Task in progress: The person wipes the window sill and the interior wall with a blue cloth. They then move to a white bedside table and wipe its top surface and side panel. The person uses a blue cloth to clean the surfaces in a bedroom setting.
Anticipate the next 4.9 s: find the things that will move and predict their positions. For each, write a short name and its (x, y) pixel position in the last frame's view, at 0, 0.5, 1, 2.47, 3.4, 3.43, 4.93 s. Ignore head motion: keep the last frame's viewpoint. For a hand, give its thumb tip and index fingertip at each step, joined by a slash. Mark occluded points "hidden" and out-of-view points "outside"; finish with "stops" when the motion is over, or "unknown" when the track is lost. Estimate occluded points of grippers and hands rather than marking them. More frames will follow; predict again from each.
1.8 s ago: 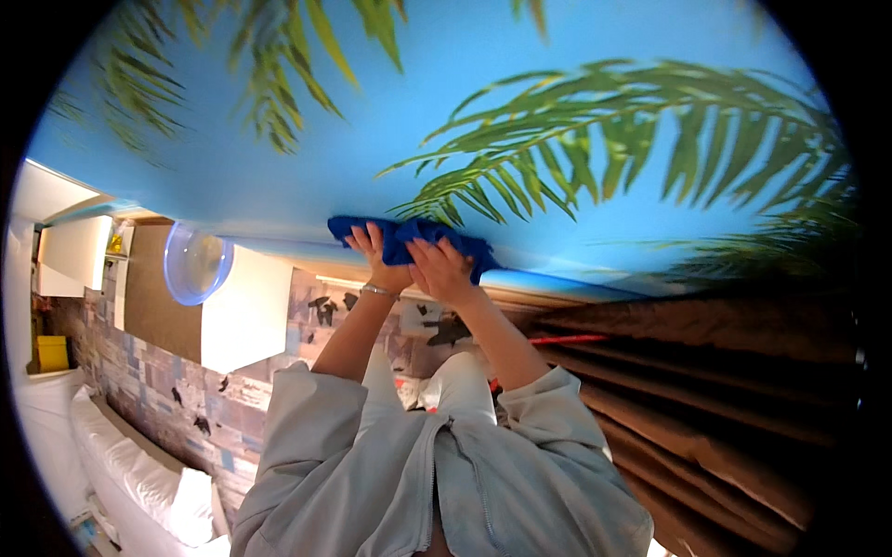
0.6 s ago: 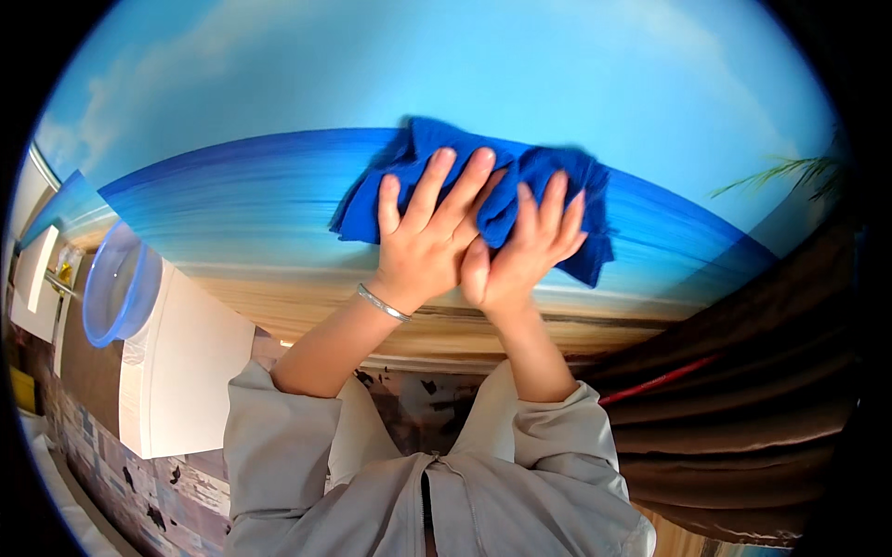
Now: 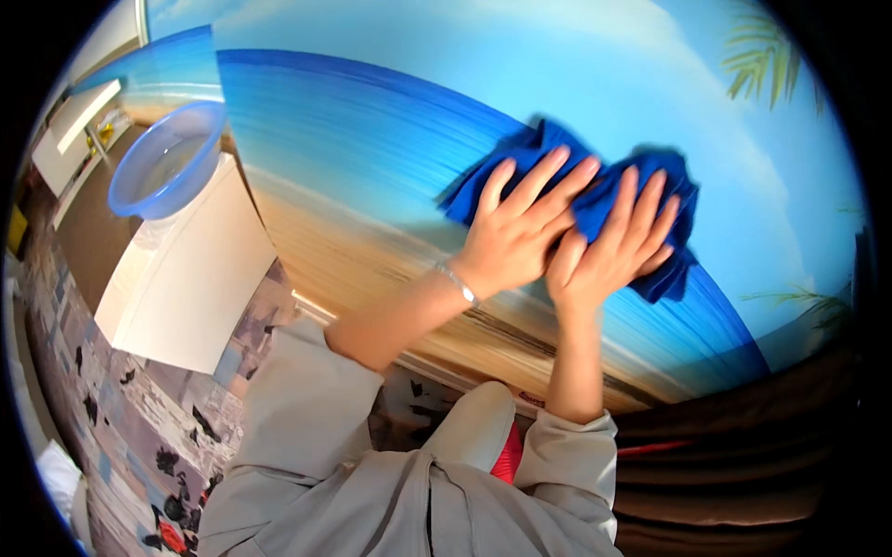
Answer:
blue cloth: (578, 202) (499, 172) (587, 139) (333, 109) (305, 175) (308, 189) (461, 262)
left hand: (572, 221)/(576, 198) (488, 191)/(485, 180) (478, 104)/(475, 55) (346, 138)/(336, 133) (332, 177)/(297, 162) (334, 186)/(300, 171) (458, 277)/(465, 249)
right hand: (594, 222)/(631, 166) (493, 198)/(513, 141) (469, 89)/(480, 16) (337, 131)/(297, 95) (293, 198)/(282, 165) (292, 213)/(285, 180) (454, 276)/(481, 240)

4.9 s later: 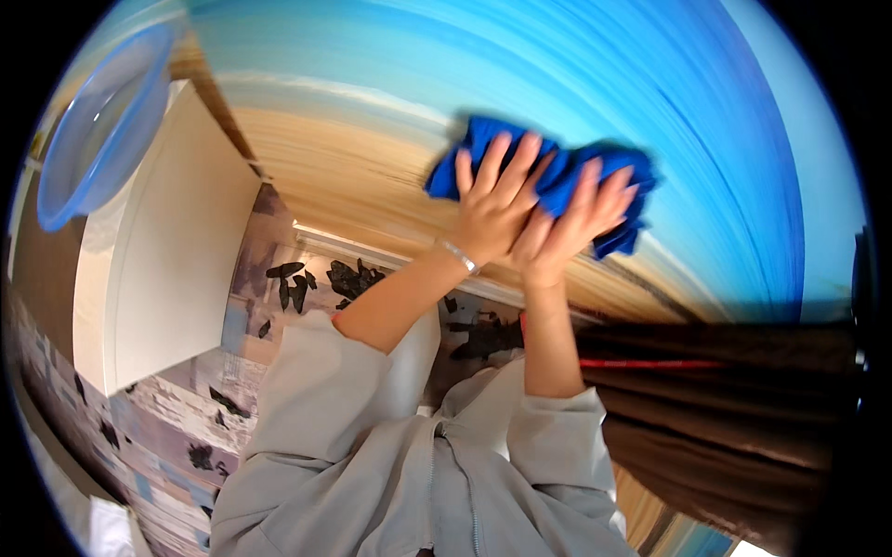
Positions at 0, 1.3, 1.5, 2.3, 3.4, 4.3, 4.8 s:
blue cloth: (551, 181) (612, 230) (624, 231) (612, 269) (695, 286) (663, 304) (620, 316)
left hand: (540, 196)/(548, 163) (604, 245)/(627, 228) (612, 239)/(632, 219) (599, 270)/(617, 255) (682, 290)/(707, 283) (660, 322)/(682, 320) (624, 325)/(641, 316)
right hand: (549, 202)/(587, 159) (601, 244)/(648, 233) (609, 252)/(651, 227) (608, 274)/(638, 270) (685, 295)/(705, 286) unknown

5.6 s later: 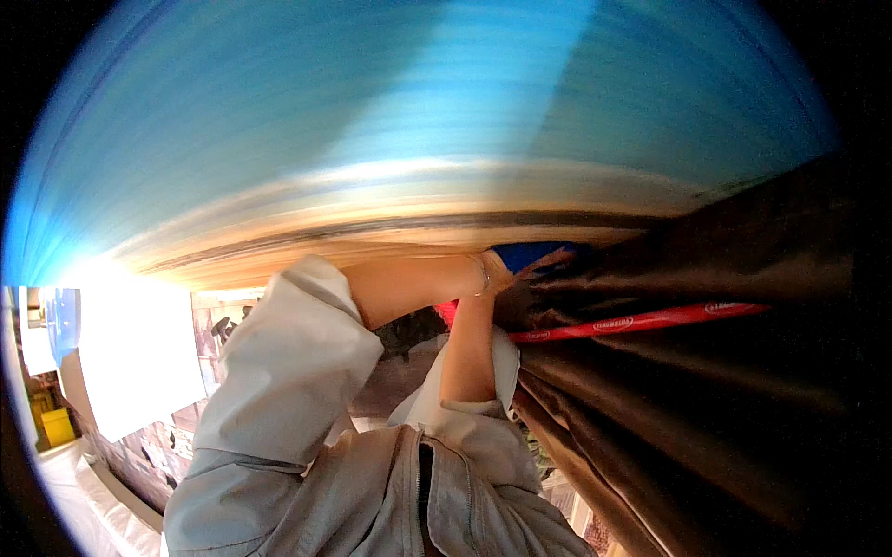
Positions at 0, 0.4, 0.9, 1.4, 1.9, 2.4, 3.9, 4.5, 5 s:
blue cloth: (530, 255) (523, 233) (501, 252) (464, 236) (421, 235) (404, 257) (320, 267) (291, 267) (253, 261)
left hand: (535, 267)/(554, 251) (537, 270)/(560, 250) (508, 268)/(536, 249) (480, 267)/(494, 237) (456, 258)/(469, 229) (400, 249)/(429, 238) (333, 261)/(312, 257) unknown

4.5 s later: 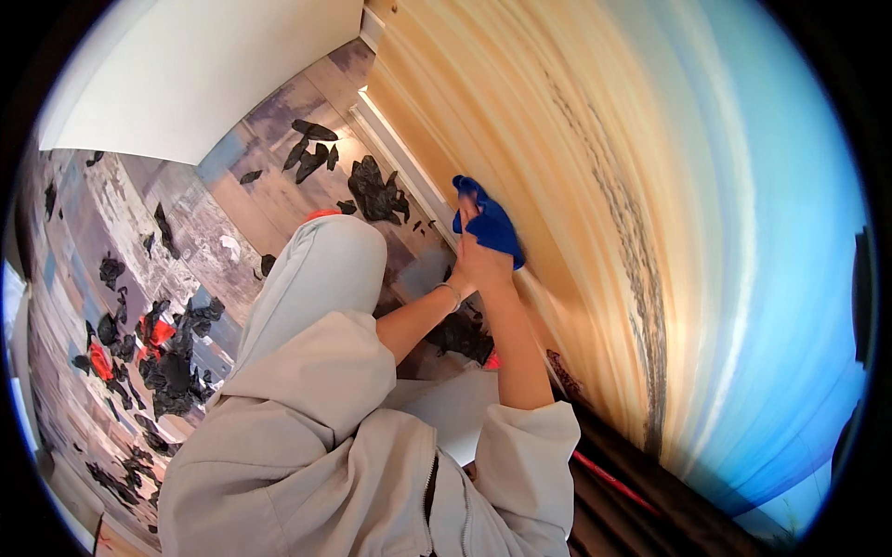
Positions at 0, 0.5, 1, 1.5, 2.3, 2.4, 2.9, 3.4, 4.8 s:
blue cloth: (488, 223) (490, 187) (476, 193) (475, 129) (418, 86) (414, 91) (402, 93) (495, 30) (469, 44)
right hand: (466, 235)/(467, 201) (468, 205)/(470, 163) (453, 210)/(454, 172) (452, 150)/(455, 104) (392, 113)/(397, 72) (384, 116)/(390, 79) (378, 118)/(386, 87) (460, 50)/(493, 0) (456, 59)/(450, 19)

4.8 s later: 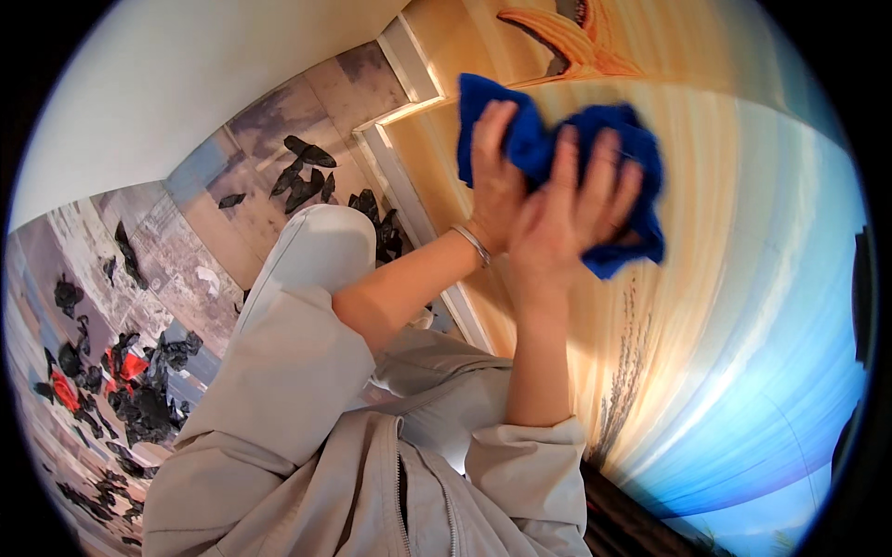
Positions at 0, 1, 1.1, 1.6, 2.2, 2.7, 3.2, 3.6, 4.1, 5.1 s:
blue cloth: (557, 160) (564, 134) (618, 157) (547, 105) (451, 100) (586, 177) (582, 139) (575, 158) (496, 138) (649, 218)
left hand: (547, 173)/(527, 125) (552, 136)/(524, 73) (611, 145)/(590, 73) (502, 115)/(487, 102) (464, 118)/(442, 91) (594, 198)/(593, 137) (622, 184)/(611, 108) (592, 191)/(592, 132) (528, 157)/(508, 105) (625, 244)/(649, 192)
right hand: (545, 183)/(560, 136) (507, 166)/(563, 110) (584, 171)/(657, 151) (496, 112)/(502, 87) (410, 120)/(423, 100) (550, 199)/(598, 181) (539, 184)/(594, 145) (524, 191)/(580, 161) (461, 189)/(480, 134) (636, 222)/(687, 202)

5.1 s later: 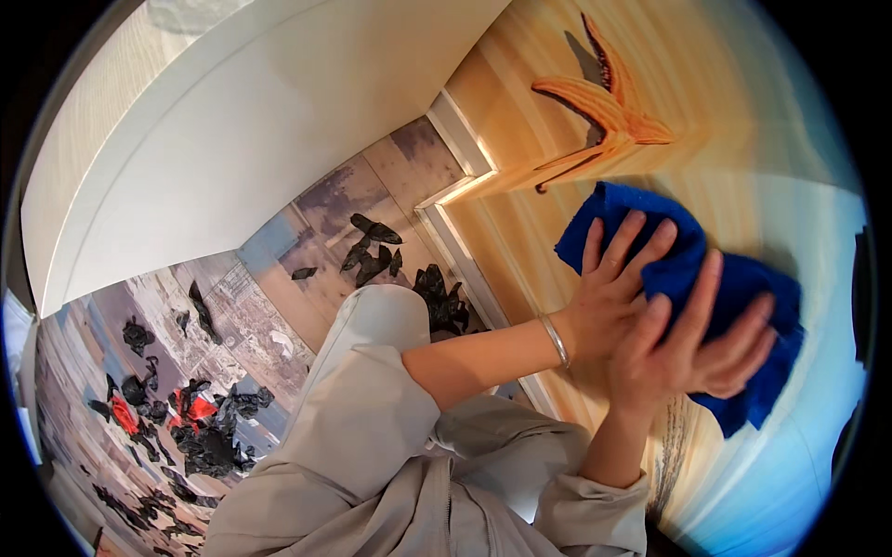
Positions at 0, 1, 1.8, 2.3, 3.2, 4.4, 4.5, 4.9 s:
blue cloth: (683, 285) (99, 155) (132, 76) (166, 8) (120, 83) (118, 188) (124, 185) (237, 143)
left hand: (665, 310)/(682, 257) (111, 177)/(85, 128) (125, 96)/(121, 50) (147, 22)/outside (102, 92)/(97, 52) (137, 255)/(136, 195) (141, 249)/(139, 203) (244, 203)/(264, 149)
right hand: (665, 297)/(717, 264) (106, 138)/(119, 68) (133, 55)/(150, 8) outside unknown

